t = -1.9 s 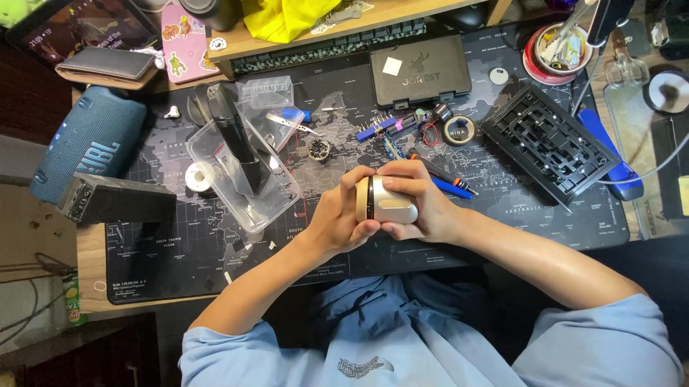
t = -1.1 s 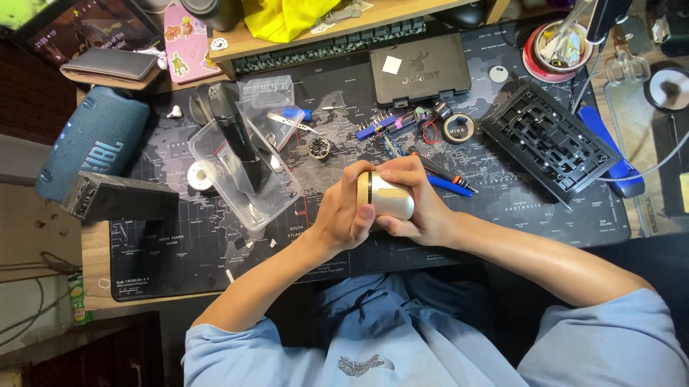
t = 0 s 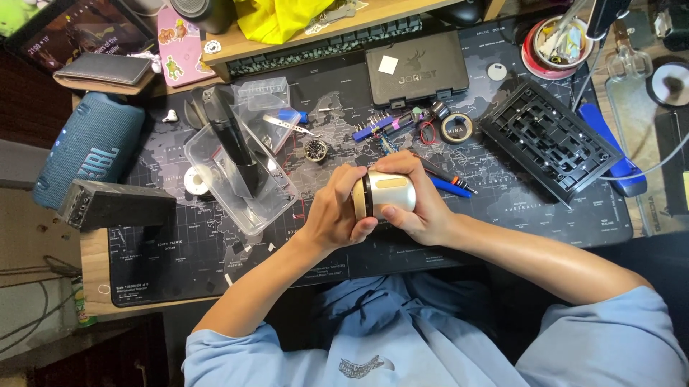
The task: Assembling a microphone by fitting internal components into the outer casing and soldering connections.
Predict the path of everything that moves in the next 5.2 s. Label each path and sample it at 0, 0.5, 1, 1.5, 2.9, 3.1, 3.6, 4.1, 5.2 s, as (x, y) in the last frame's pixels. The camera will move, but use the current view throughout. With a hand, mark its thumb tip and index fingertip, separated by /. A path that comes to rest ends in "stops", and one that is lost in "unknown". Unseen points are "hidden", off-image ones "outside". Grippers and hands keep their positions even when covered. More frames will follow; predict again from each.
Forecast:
silver cylindrical speaker casing: (392, 193) (392, 190) (392, 190) (391, 193) (385, 215) (392, 217) (381, 211) (356, 131) (356, 176)
gold base cap with circuit board: (361, 196) (364, 196) (363, 195) (363, 197) (362, 220) (367, 220) (358, 210) (358, 162) (381, 168)
left hand: (372, 223)/(363, 169) (375, 221)/(372, 161) (376, 222)/(368, 169) (376, 220)/(368, 170) (360, 182)/(400, 175) (373, 181)/(408, 175) (372, 162)/(410, 155) (331, 149)/(335, 91) (355, 181)/(348, 158)
right hand: (384, 208)/(381, 170) (389, 193)/(379, 168) (389, 198)/(385, 164) (382, 207)/(382, 169) (374, 233)/(373, 194) (379, 239)/(377, 191) (371, 233)/(373, 187) (366, 128)/(388, 84) (381, 169)/(351, 147)

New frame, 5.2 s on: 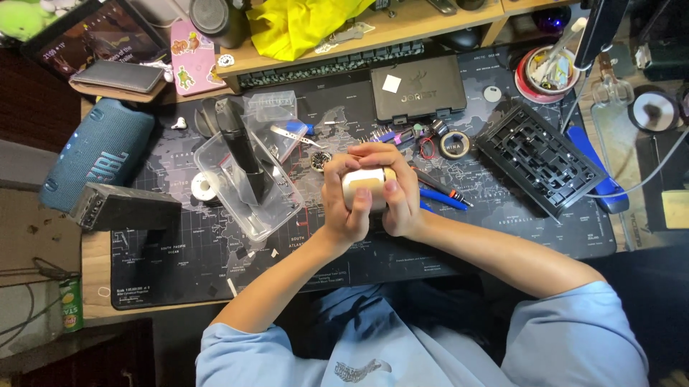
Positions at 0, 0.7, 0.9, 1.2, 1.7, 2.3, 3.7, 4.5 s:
silver cylindrical speaker casing: (364, 187) (362, 184) (362, 182) (354, 177) (351, 175) (351, 177) (354, 186) (333, 172)
gold base cap with circuit board: (389, 181) (386, 178) (389, 178) (387, 171) (386, 165) (384, 169) (373, 175) (363, 156)
left hand: (363, 191)/(356, 170) (365, 193)/(357, 165) (358, 189)/(355, 164) (354, 182)/(350, 158) (359, 188)/(344, 156) (373, 179)/(358, 155) (377, 193)/(368, 170) (363, 177)/(338, 146)
right hand: (390, 182)/(360, 160) (393, 165)/(356, 150) (402, 162)/(363, 155) (401, 149)/(364, 155) (383, 144)/(355, 149) (384, 143)/(359, 148) (371, 148)/(348, 183) (367, 162)/(349, 133)

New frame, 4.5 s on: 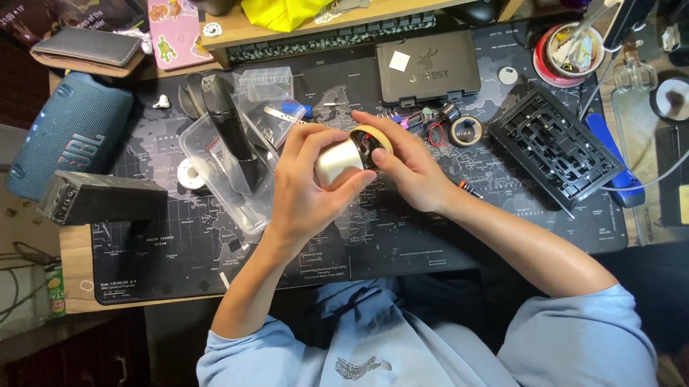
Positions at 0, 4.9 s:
silver cylindrical speaker casing: (338, 163) (354, 172)
left hand: (371, 170)/(344, 135) (303, 342)/(299, 342)
right hand: (375, 152)/(355, 118) (374, 152)/(362, 135)

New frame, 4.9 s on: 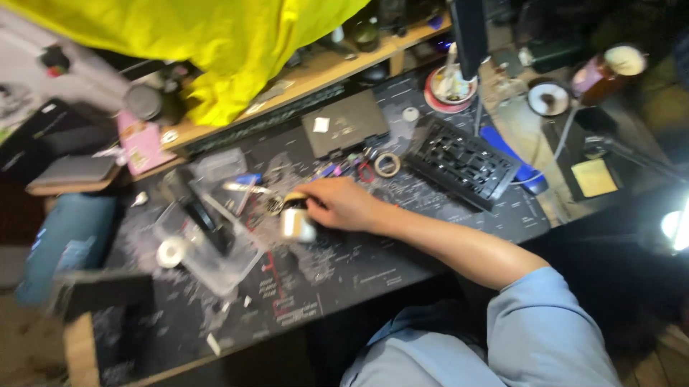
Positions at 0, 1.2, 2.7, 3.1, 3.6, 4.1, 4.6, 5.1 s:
silver cylindrical speaker casing: (296, 225) (296, 229) (285, 228) (282, 235) (258, 226) stops
gold base cap with circuit board: (294, 202) (302, 202) (299, 205) (298, 210) (292, 217) (295, 225) (294, 228) (293, 230)
left hand: outside (323, 243)/(286, 193) (321, 235)/(269, 215) (310, 230)/(267, 216) (298, 239)/(249, 204) (297, 252)/(257, 208) stops
right hand: (309, 205)/(295, 194) (309, 205)/(295, 193) (308, 208)/(296, 195) (306, 214)/(292, 200) (304, 214)/(289, 196) (307, 226)/(307, 227) (308, 228)/(305, 226) (302, 225)/(293, 227)

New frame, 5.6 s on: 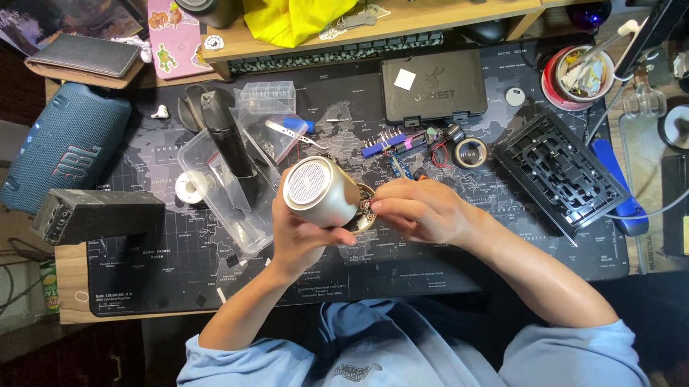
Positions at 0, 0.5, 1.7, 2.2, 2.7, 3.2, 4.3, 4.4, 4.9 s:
silver cylindrical speaker casing: (320, 191) (323, 195) (321, 197) (322, 198) (316, 208) (329, 197) (332, 199) stops
gold base cap with circuit board: (362, 209) (365, 213) (365, 217) (366, 217) (363, 203) (373, 191) (368, 195) stops
left hand: (354, 240)/(318, 171) (354, 245)/(319, 175) (354, 240)/(319, 177) (353, 243)/(320, 179) (364, 246)/(306, 175) (371, 234)/(315, 162) (364, 230)/(321, 176) (364, 229)/(321, 178) (365, 229)/(320, 190)
right hand: (381, 208)/(375, 205) (382, 212)/(372, 209) (382, 218)/(366, 213) (391, 223)/(363, 214) (363, 236)/(354, 169) (366, 224)/(373, 159) (364, 226)/(366, 170) (365, 226)/(367, 170) (365, 227)/(366, 175)

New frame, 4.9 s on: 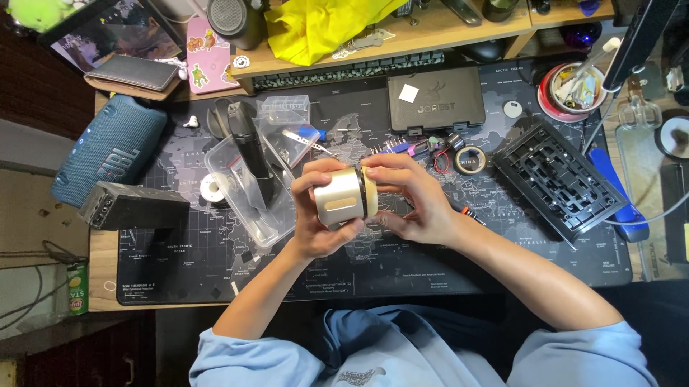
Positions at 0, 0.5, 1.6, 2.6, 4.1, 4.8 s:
left hand: (367, 221)/(327, 183) (366, 222)/(332, 197) (359, 222)/(334, 192) (363, 225)/(336, 198) (351, 223)/(326, 189) (357, 222)/(333, 191)

